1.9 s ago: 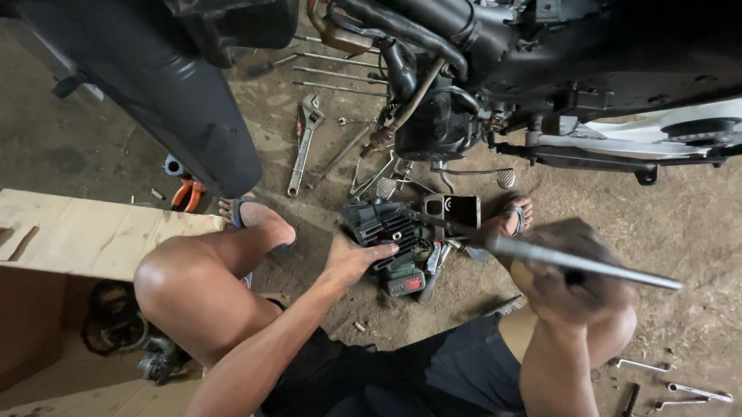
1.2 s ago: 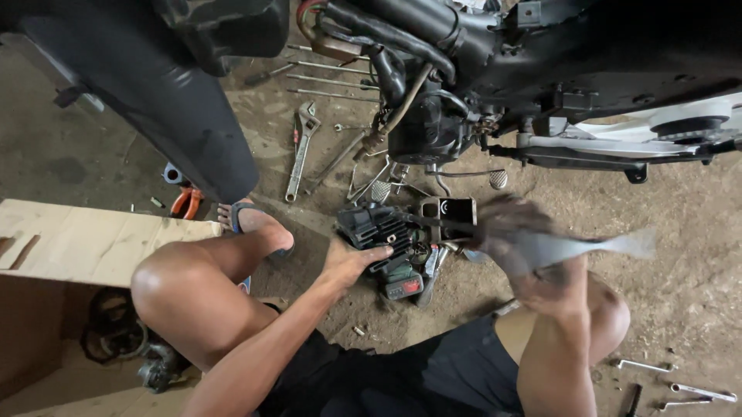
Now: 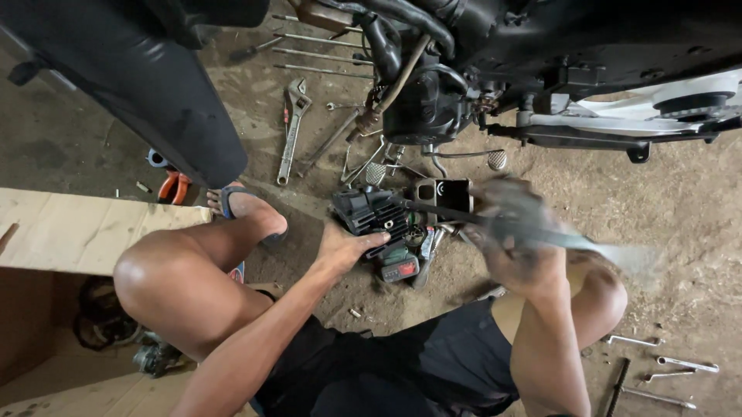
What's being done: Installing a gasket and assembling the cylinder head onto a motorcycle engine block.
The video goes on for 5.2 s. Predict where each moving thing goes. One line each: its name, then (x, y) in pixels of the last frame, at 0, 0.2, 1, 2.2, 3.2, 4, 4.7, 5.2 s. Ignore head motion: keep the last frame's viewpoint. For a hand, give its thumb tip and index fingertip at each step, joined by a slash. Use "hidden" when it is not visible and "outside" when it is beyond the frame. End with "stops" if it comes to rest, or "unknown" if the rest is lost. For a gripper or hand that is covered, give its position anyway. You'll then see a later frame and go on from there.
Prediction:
T-handle socket wrench: (499, 224) (497, 217) (497, 212) (493, 208) (489, 219) (488, 209) (491, 219) (487, 236)
right hand: (472, 221)/(488, 198) (483, 222)/(485, 210) (479, 215)/(482, 209) (458, 205)/(473, 195) (457, 221)/(472, 208) (481, 215)/(486, 203) (459, 215)/(473, 211) (529, 233)/(505, 202)

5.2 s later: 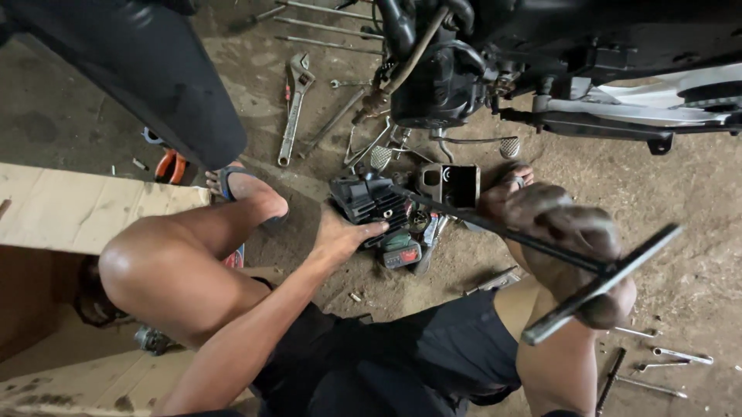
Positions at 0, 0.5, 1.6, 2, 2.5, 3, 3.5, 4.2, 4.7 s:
black finned cylinder head: (370, 202) (368, 200) (355, 183) (358, 182) (358, 183) (359, 182) (358, 179) stops
T-handle socket wrench: (504, 232) (490, 238) (523, 268) (495, 271) (493, 273) (493, 267) (509, 257) (514, 255) (519, 257)
left hand: (389, 230)/(364, 197) (383, 230)/(374, 194) (371, 219)/(331, 180) (374, 221)/(333, 182) (375, 222)/(327, 183) (377, 221)/(333, 179) (375, 216)/(331, 178) stops
right hand: (550, 231)/(526, 196) (563, 274)/(586, 224) (633, 369)/(621, 373) (597, 375)/(594, 368) (585, 386)/(580, 364) (611, 377)/(583, 350) (630, 383)/(614, 351) (672, 377)/(665, 362) (637, 362)/(662, 344)

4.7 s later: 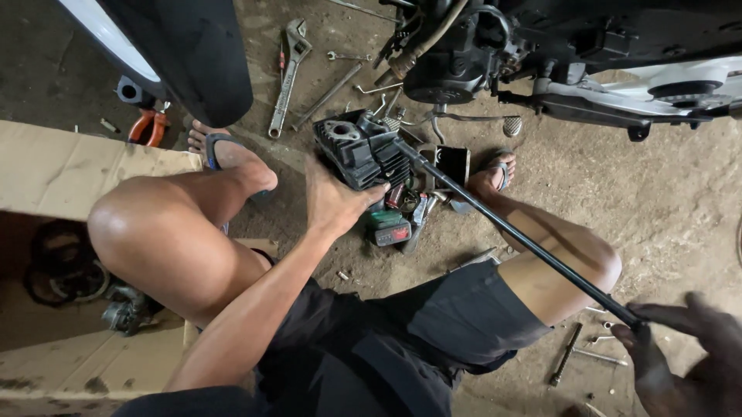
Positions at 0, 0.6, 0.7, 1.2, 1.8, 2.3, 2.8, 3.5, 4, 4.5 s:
black finned cylinder head: (363, 152) (355, 152) (356, 152) (358, 151) (355, 149) (341, 149) (335, 153) (327, 146) (336, 152) (357, 176)
T-handle socket wrench: (519, 235) (520, 221) (517, 228) (517, 228) (505, 233) (489, 223) (484, 214) (468, 229) (479, 239) (450, 245)
left hand: (382, 191)/(334, 151) (383, 190)/(338, 155) (378, 190)/(325, 151) (380, 191)/(335, 153) (376, 189)/(331, 151) (363, 183)/(323, 152) (355, 185)/(311, 151) (351, 181)/(302, 145) (366, 184)/(311, 147) (382, 198)/(341, 167)
right hand: (626, 329)/(651, 312) (647, 313)/(659, 285) (642, 314)/(647, 289) (653, 328)/(671, 320) (622, 336)/(625, 310) (619, 284)/(589, 285) (575, 286)/(588, 246) (583, 275)/(585, 267) (615, 306)/(564, 304) (513, 295)/(486, 265)

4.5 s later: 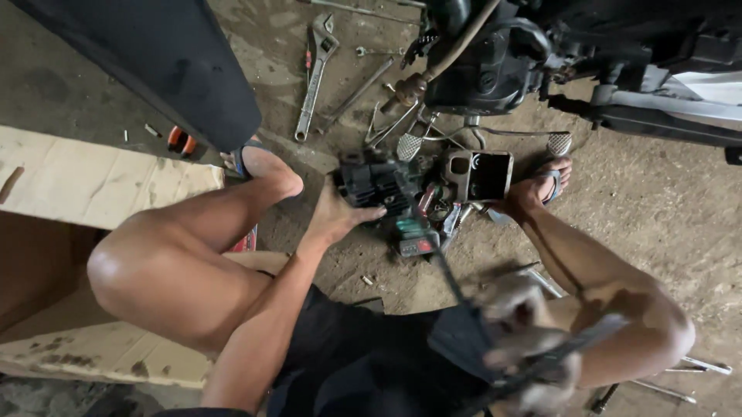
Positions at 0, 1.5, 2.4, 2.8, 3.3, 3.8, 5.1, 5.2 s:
black finned cylinder head: (373, 185) (383, 201) (381, 197) (389, 201) (387, 204) (383, 196) (381, 189) (380, 188)
T-handle socket wrench: (457, 292) (474, 247) (447, 245) (453, 233) (476, 219) (463, 233) (476, 229) (474, 228)
left hand: (398, 212)/(359, 172) (381, 226)/(383, 191) (395, 224)/(384, 194) (396, 229)/(389, 198) (387, 229)/(381, 190) (385, 220)/(384, 185) (383, 213)/(382, 177) (386, 214)/(382, 179)
right hand: (522, 367)/(497, 321) (485, 276)/(516, 234) (454, 294)/(453, 258) (443, 250)/(451, 237) (502, 199)/(513, 207) (477, 295)/(472, 247) (531, 282)/(516, 251) (510, 295)/(508, 247)

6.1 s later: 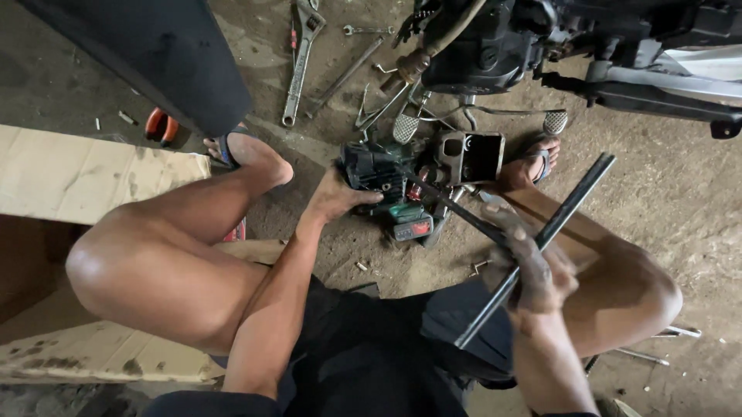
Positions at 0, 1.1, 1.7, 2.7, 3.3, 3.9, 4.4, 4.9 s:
T-handle socket wrench: (473, 220) (498, 212) (491, 216) (520, 234) (484, 253) (469, 251) (461, 245) (457, 230)
left hand: (393, 201)/(380, 163) (383, 200)/(379, 158) (379, 199)/(375, 160) (378, 197)/(373, 160) (377, 194)/(364, 155) (376, 191)/(350, 152) (372, 189)/(344, 154) (396, 181)/(365, 158)
right hand: (489, 237)/(504, 227) (561, 251)/(604, 228) (566, 252)/(584, 232) (596, 268)/(593, 253) (544, 302)/(547, 290) (525, 302)/(530, 295) (515, 301)/(515, 295) (464, 254)/(467, 237)

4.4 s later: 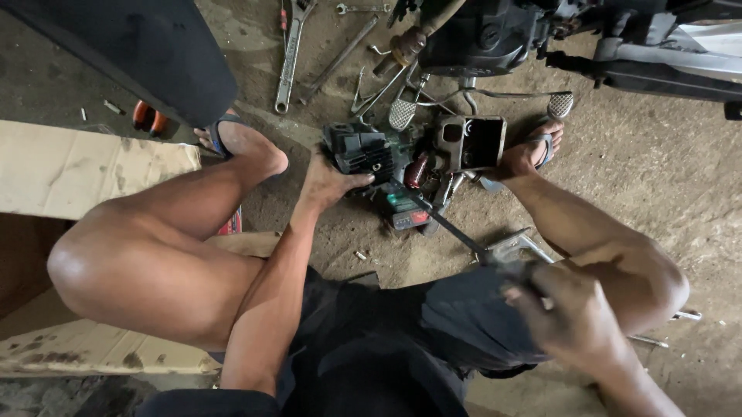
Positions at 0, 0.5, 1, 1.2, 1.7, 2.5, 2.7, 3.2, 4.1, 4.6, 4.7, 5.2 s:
black finned cylinder head: (361, 153) (364, 153) (364, 151) (365, 152) (365, 155) (374, 157) stops
T-handle socket wrench: (459, 235) (454, 220) (444, 224) (447, 221) (451, 219) (476, 223) (484, 228) (481, 227) (485, 225) (492, 224) stops
left hand: (368, 179)/(338, 144) (392, 170)/(359, 147) (387, 175)/(365, 147) (387, 177)/(365, 148) (388, 182)/(366, 146) (377, 183)/(375, 151) stops
right hand: (515, 291)/(515, 284) (462, 245)/(465, 227) (439, 232)/(461, 227) (439, 233)/(442, 219) (438, 231)/(451, 215) (526, 229)/(529, 238) (527, 256)/(561, 241) (554, 274)/(553, 236) (566, 283)/(554, 244) (576, 275)/(557, 245) (580, 285)/(562, 245) (583, 288)/(568, 250)

